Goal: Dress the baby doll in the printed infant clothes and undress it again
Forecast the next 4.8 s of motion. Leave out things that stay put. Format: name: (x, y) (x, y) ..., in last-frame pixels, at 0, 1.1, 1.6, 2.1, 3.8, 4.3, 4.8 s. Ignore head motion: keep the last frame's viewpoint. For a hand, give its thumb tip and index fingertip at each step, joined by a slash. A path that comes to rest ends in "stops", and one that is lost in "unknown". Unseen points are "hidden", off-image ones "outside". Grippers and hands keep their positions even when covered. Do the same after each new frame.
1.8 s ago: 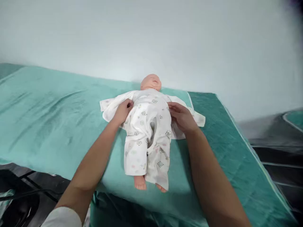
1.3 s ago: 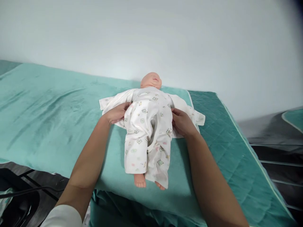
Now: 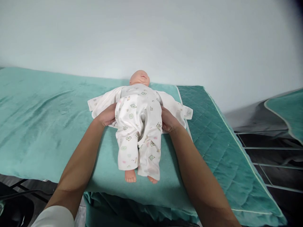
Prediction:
left hand: (128, 111)/(129, 107) (127, 110)/(129, 104) (128, 111)/(129, 106) (129, 111)/(131, 105) (120, 101)/(122, 99) (126, 94)/(127, 95) (130, 93)/(127, 95)

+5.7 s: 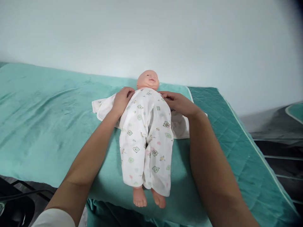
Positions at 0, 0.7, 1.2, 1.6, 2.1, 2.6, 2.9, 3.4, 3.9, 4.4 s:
white printed infant pants: (146, 134) (146, 132) (144, 132) (146, 132) (146, 134) (143, 135) (143, 136) (141, 137) (143, 145) (144, 147)
left hand: (134, 93)/(136, 94) (131, 95)/(135, 93) (123, 110)/(126, 106) (126, 111)/(130, 111) (135, 110)/(135, 112) (127, 117)/(129, 110) (121, 121)/(124, 117) (117, 121)/(123, 117) (124, 121)/(126, 118) (121, 120)/(124, 121)
right hand: (159, 99)/(162, 104) (162, 96)/(157, 93) (163, 116)/(162, 106) (161, 112)/(159, 112) (160, 113)/(155, 108) (171, 128)/(170, 117) (140, 192)/(138, 187) (130, 192)/(130, 188) (159, 205)/(150, 196) outside

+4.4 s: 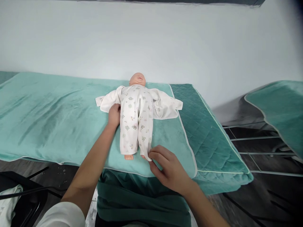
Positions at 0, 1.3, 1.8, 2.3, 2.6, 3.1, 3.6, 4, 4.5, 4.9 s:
white printed infant pants: (137, 120) (139, 117) (142, 115) (141, 118) (138, 119) stops
white printed infant shirt: (139, 100) (139, 100) (139, 100) (139, 100) (139, 100) (140, 106) (140, 105) (138, 104) (138, 106) (138, 107)
left hand: (120, 110)/(122, 110) (129, 116)/(129, 114) (130, 115)/(133, 113) (123, 123)/(123, 128) (120, 121)/(123, 123) (115, 116)/(118, 114) (115, 116)/(118, 114) (115, 116)/(118, 114) (105, 112)/(103, 110) (106, 111)/(100, 109)
right hand: (150, 160)/(146, 160) (144, 117)/(140, 115) unknown

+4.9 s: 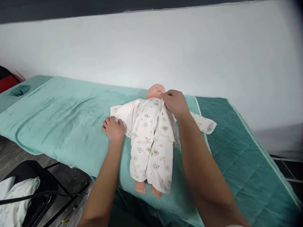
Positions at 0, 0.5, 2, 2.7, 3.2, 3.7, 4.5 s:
left hand: (119, 121)/(114, 118) (131, 117)/(128, 117) (156, 99)/(159, 99) (155, 100)/(158, 97) (158, 100)/(158, 96) (155, 102)/(159, 99) (156, 102)/(156, 103)
right hand: (163, 97)/(166, 102) (160, 106)/(157, 102) (162, 101)/(157, 101) (161, 99)/(158, 99) (159, 101)/(157, 100) (161, 102)/(160, 103) (161, 102)/(159, 103)

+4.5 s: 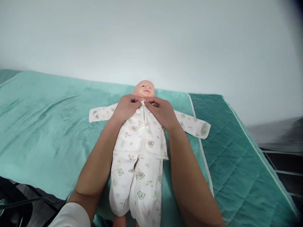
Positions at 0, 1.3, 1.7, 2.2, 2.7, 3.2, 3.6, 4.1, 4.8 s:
left hand: (140, 104)/(141, 105) (138, 105)/(139, 108) (138, 104)/(142, 107) (140, 110)/(140, 112) (142, 113)/(141, 115) (141, 112)/(141, 114) (142, 112)/(142, 114) (144, 112)/(144, 116) (139, 116)/(141, 118)
right hand: (147, 104)/(144, 105) (147, 100)/(145, 108) (146, 102)/(147, 112) (141, 116)/(145, 115) (145, 115)/(145, 114) (146, 115)/(145, 112) (143, 117)/(144, 112) (141, 119)/(144, 113) (139, 120)/(143, 115)

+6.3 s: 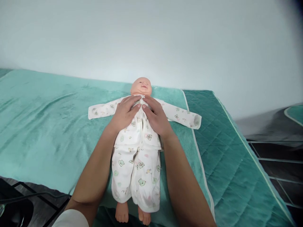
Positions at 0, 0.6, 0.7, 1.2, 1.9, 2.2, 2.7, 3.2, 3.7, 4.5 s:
left hand: (140, 105)/(144, 98) (139, 105)/(145, 103) (140, 105)/(145, 101) (143, 120)/(140, 122) (138, 121)/(135, 119) (139, 120)/(134, 118) (144, 122)/(143, 122) (144, 120)/(141, 121) (144, 119)/(142, 120) (143, 124)/(140, 124)
right hand: (142, 105)/(140, 100) (143, 109)/(143, 97) (143, 109)/(143, 97) (142, 117)/(143, 101) (137, 127)/(141, 120) (141, 122)/(147, 127) (147, 118)/(147, 122) (147, 118)/(147, 121) (141, 125)/(144, 121) (145, 120)/(144, 120)

